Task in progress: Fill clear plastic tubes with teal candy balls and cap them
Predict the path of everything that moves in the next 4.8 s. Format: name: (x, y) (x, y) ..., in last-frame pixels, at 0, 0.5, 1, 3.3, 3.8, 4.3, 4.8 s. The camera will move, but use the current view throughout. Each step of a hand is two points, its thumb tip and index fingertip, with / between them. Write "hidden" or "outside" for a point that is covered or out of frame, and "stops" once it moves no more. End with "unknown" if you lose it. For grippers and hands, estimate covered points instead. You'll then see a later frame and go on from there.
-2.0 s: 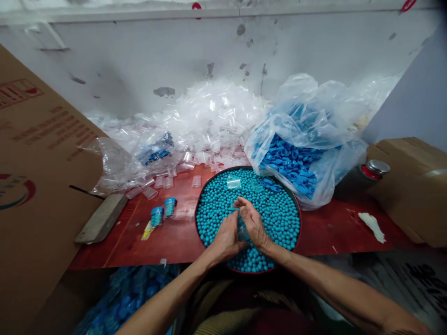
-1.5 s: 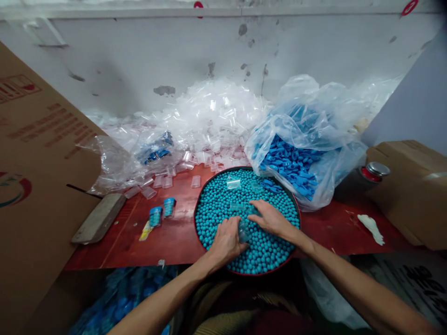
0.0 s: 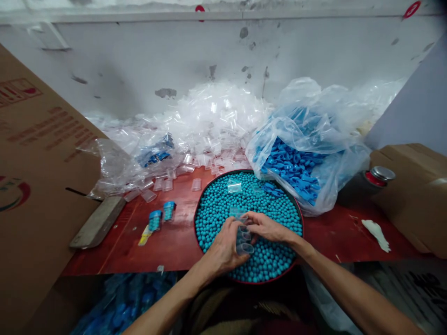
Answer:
bunch of clear plastic tubes: (244, 239) (241, 242) (243, 244) (239, 221) (238, 229) (239, 232) (239, 234)
left hand: (245, 254)/(247, 228) (244, 265)/(244, 221) (243, 258)/(243, 229) (247, 232)/(237, 202) (236, 246)/(229, 219) (233, 247)/(235, 238) (234, 256)/(239, 239)
right hand: (246, 227)/(240, 222) (245, 224)/(250, 234) (232, 214)/(232, 210) unknown

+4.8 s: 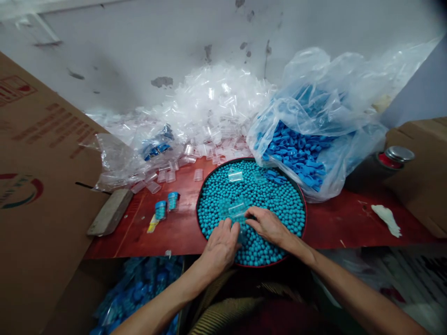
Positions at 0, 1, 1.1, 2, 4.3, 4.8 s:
bunch of clear plastic tubes: (239, 221) (241, 216) (241, 214) (242, 223) (248, 199) (247, 201)
left hand: (235, 242)/(239, 226) (238, 234)/(239, 217) (238, 232)/(240, 216) (243, 224)/(243, 204) (256, 211)/(241, 190) (255, 216)/(239, 192)
right hand: (246, 222)/(245, 221) (249, 202)/(245, 194) (247, 201)/(244, 194) (235, 200)/(232, 192) (259, 189)/(255, 187) (258, 173)/(249, 182)

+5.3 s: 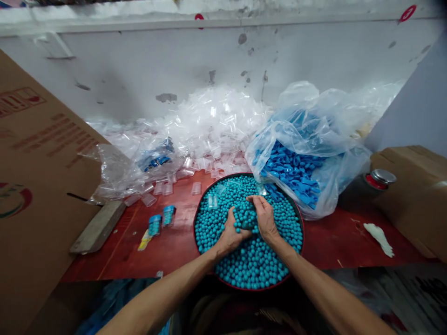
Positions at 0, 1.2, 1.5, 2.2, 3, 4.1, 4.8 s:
bunch of clear plastic tubes: (244, 217) (237, 227) (236, 227) (238, 229) (231, 225) stops
clear tube of teal candy: hidden hidden hidden hidden (239, 239) (246, 251) (240, 241)
blue plastic cap: hidden hidden (264, 214) (266, 223) (248, 228) (249, 243) (243, 234)
empty clear plastic tube: hidden (261, 187) (255, 195) stops
left hand: (253, 232)/(237, 206) (231, 241)/(224, 218) (228, 241)/(223, 221) (233, 241)/(234, 231) (244, 243)/(246, 235) (250, 246)/(251, 231) (246, 244)/(243, 222)
right hand: (254, 197)/(245, 198) (264, 195)/(263, 191) (266, 217)/(262, 211) (270, 221)/(262, 214) (249, 230)/(242, 228) unknown

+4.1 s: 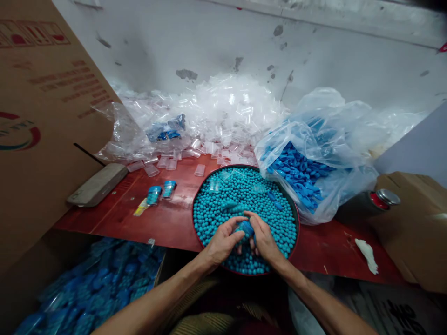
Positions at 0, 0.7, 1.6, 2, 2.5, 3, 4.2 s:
clear tube of teal candy: (242, 234) (238, 224) (234, 225) (235, 226) (237, 224) (240, 217) (231, 224)
blue plastic cap: (246, 228) (242, 219) (238, 220) (239, 221) (240, 219) (243, 209) (232, 214)
left hand: (248, 231)/(250, 218) (244, 228)/(244, 208) (240, 227)/(242, 214) (241, 232)/(243, 218) (241, 226)/(242, 213) (244, 217)/(246, 200) (240, 216)/(240, 213)

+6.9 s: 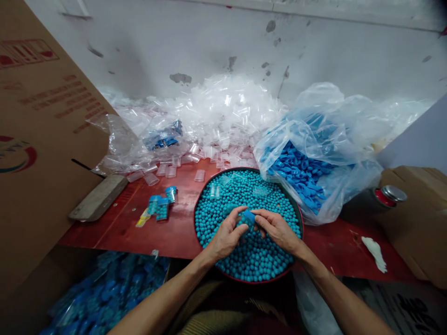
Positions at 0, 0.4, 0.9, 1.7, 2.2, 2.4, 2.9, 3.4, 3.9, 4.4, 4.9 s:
clear tube of teal candy: (244, 223) (243, 224) (240, 227) (236, 231) (241, 230) (239, 234) (238, 237) (203, 225) (172, 213) stops
clear tube of teal candy: hidden hidden hidden hidden hidden hidden hidden hidden (246, 214) (246, 223) (238, 220)
blue plastic cap: (249, 217) (248, 214) (243, 219) (240, 225) (242, 222) (239, 224) (237, 228) (205, 217) (176, 206) stops
left hand: (249, 225)/(248, 209) (248, 225)/(247, 207) (247, 225)/(248, 214) (242, 229)/(243, 219) (246, 230)/(246, 215) (246, 230)/(246, 219) (244, 229)/(246, 227) unknown
right hand: (255, 216)/(247, 214) (257, 222)/(251, 216) (259, 233)/(247, 225) (255, 233)/(246, 218) (235, 254)/(242, 213) (231, 259)/(238, 218) (229, 252)/(235, 219) (252, 218)/(252, 208) (250, 216)/(249, 213) (253, 234)/(253, 228) (295, 184)/(302, 182)

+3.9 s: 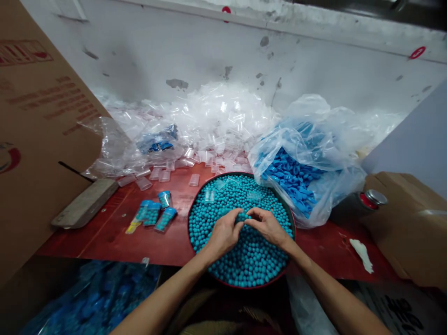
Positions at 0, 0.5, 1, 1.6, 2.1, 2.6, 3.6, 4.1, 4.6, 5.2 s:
clear tube of teal candy: (242, 219) (241, 228) (233, 224) (231, 227) (232, 224) (232, 227) (233, 227) (236, 232) (233, 233) (235, 238)
blue plastic cap: hidden hidden hidden hidden hidden (271, 201) (240, 220) (240, 224) (237, 227) (236, 227)
handful of blue plastic caps: hidden hidden (299, 185) (272, 200) (271, 205) stops
left hand: (244, 223)/(246, 212) (246, 230)/(244, 230) (239, 223)/(238, 219) (237, 222)/(237, 219) (236, 220)/(236, 218) (235, 224)/(234, 221) (238, 228)/(238, 220) (243, 239)/(239, 214) (240, 236)/(239, 223) (241, 235)/(240, 220)
right hand: (246, 220)/(245, 217) (248, 239)/(248, 232) (289, 188)/(295, 187) (276, 189)/(272, 185) (253, 197)/(251, 198) (269, 206)/(268, 206) (247, 222)/(239, 213) (247, 224)/(240, 220) (248, 236)/(239, 225) (231, 260)/(236, 220)

